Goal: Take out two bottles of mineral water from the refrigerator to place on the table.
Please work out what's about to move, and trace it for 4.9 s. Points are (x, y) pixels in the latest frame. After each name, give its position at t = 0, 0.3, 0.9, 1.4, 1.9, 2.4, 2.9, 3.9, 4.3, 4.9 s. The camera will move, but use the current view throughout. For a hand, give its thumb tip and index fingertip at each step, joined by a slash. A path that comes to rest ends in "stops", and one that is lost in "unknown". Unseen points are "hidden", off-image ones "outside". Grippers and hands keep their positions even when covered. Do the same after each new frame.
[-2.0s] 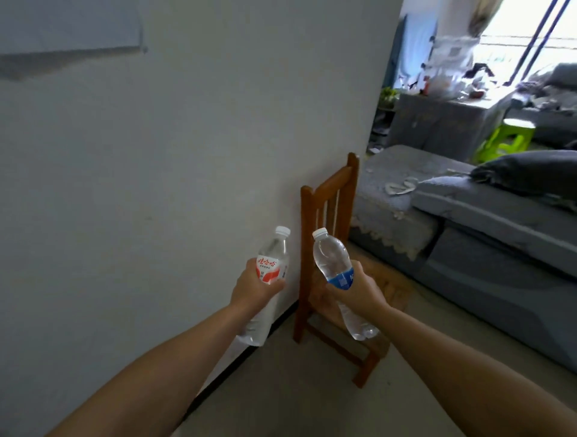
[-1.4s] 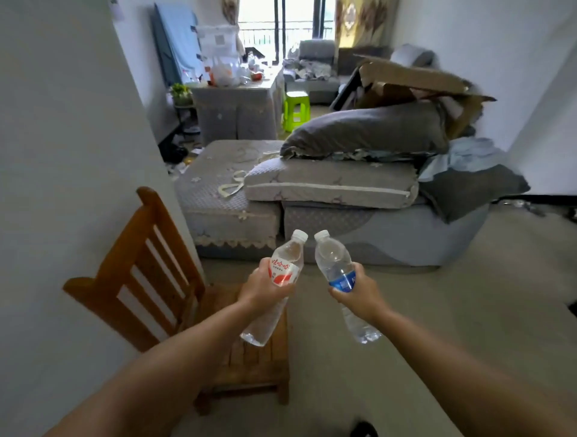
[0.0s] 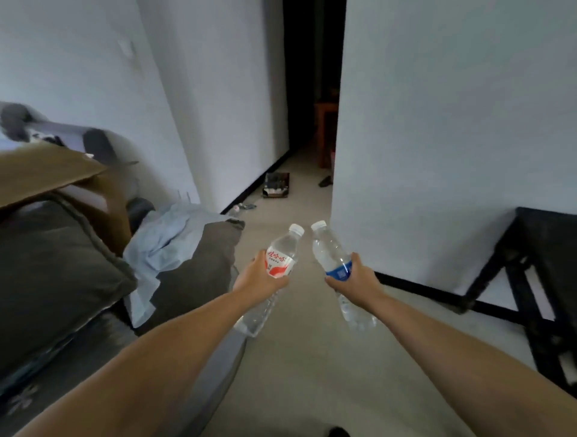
clear water bottle with red and white label: (271, 279) (331, 234) (442, 206) (536, 204) outside outside outside outside stops
clear water bottle with blue label: (342, 274) (394, 230) (512, 207) outside outside outside outside outside outside hidden
left hand: (290, 277)/(273, 255) (351, 229)/(338, 212) (463, 191)/(454, 178) (555, 180)/(554, 171) outside outside outside outside outside (493, 173)/(492, 172)
right hand: (326, 277)/(342, 262) (380, 231)/(396, 220) (498, 205)/(520, 203) outside outside outside outside outside outside (528, 182)/(528, 187)

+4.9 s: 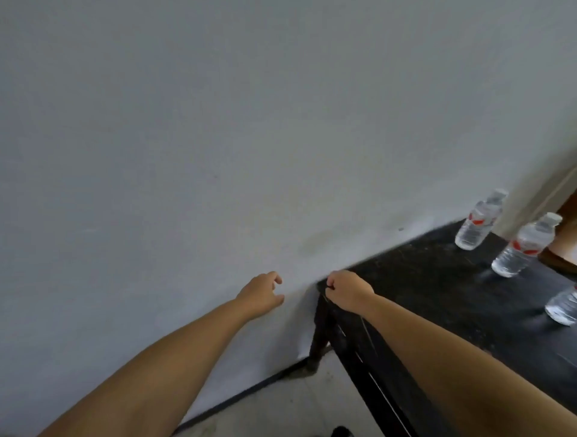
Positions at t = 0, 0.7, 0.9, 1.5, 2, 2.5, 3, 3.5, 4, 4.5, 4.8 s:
left hand: (283, 294)/(279, 281) outside outside unknown
right hand: (329, 287)/(331, 290) outside outside unknown

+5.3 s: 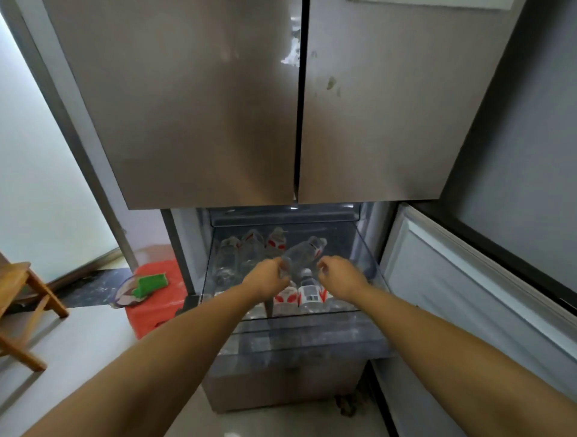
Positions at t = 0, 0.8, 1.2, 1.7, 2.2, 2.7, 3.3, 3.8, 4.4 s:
clear water bottle with red and white label: (252, 250) (251, 248) (254, 259) (254, 266) (259, 286) (262, 285) (343, 270) (441, 426) hidden
clear water bottle with red and white label: (302, 254) (300, 257) (301, 259) (311, 262) (303, 284) (313, 281) (401, 285) outside hidden
left hand: (288, 278)/(286, 273) (274, 251)/(257, 244) (267, 250)/(253, 237) (268, 260)/(250, 250) (275, 298)/(251, 260) (278, 280)/(256, 263) (372, 263)/(356, 253) outside/(464, 390) unknown
right hand: (319, 272)/(319, 271) (303, 244)/(308, 245) (301, 243)/(306, 250) (298, 257)/(310, 257) (286, 290)/(311, 274) (297, 271)/(320, 269) (385, 257)/(411, 272) outside unknown

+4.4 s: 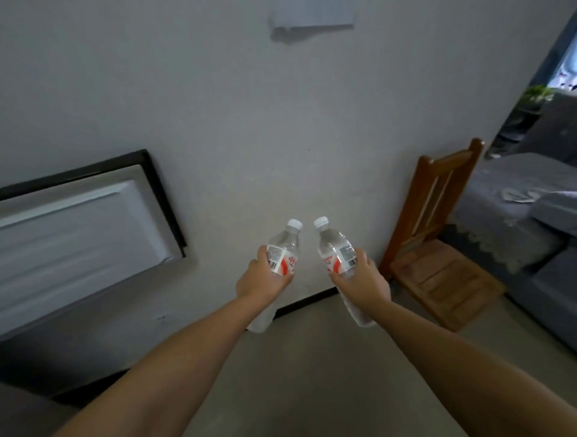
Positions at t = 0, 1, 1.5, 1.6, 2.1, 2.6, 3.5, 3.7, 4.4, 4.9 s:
clear water bottle with red and white label: (275, 274) (550, 273) outside outside outside hidden hidden hidden hidden hidden
clear water bottle with red and white label: (343, 270) outside outside outside outside hidden hidden hidden hidden hidden
left hand: (293, 269)/(266, 246) outside/(567, 249) outside outside outside unknown
right hand: (329, 267)/(351, 249) outside outside outside unknown

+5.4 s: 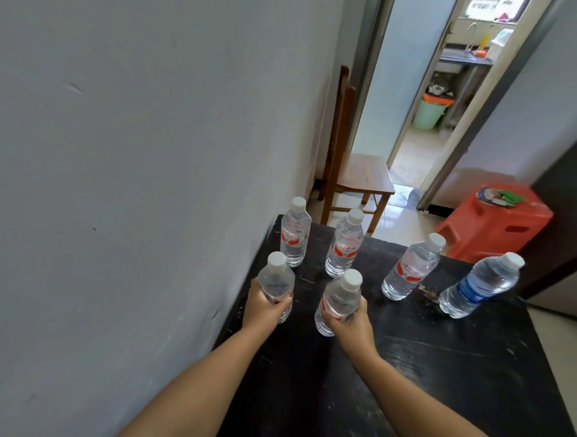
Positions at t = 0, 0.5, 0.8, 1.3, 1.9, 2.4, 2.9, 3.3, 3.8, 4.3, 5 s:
left hand: (292, 298)/(273, 278) (280, 306)/(262, 277) (277, 337)/(265, 300) (230, 392)/(221, 360) outside unknown
right hand: (322, 314)/(346, 291) (323, 321)/(349, 302) (323, 348)/(345, 313) (315, 393)/(321, 343) outside/(228, 403) outside unknown

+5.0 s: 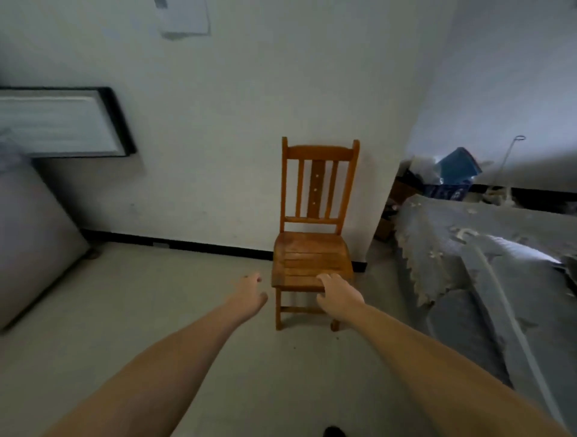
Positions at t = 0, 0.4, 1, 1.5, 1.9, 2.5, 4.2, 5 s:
left hand: (265, 292)/(259, 279) (235, 232)/(226, 225) (171, 212)/(164, 211) (99, 177)/(92, 177) (51, 167)/(44, 169) outside outside outside
right hand: (317, 291)/(316, 278) (274, 222)/(271, 215) (200, 198)/(196, 194) (130, 165)/(127, 162) (84, 156)/(79, 154) (0, 134)/outside outside outside

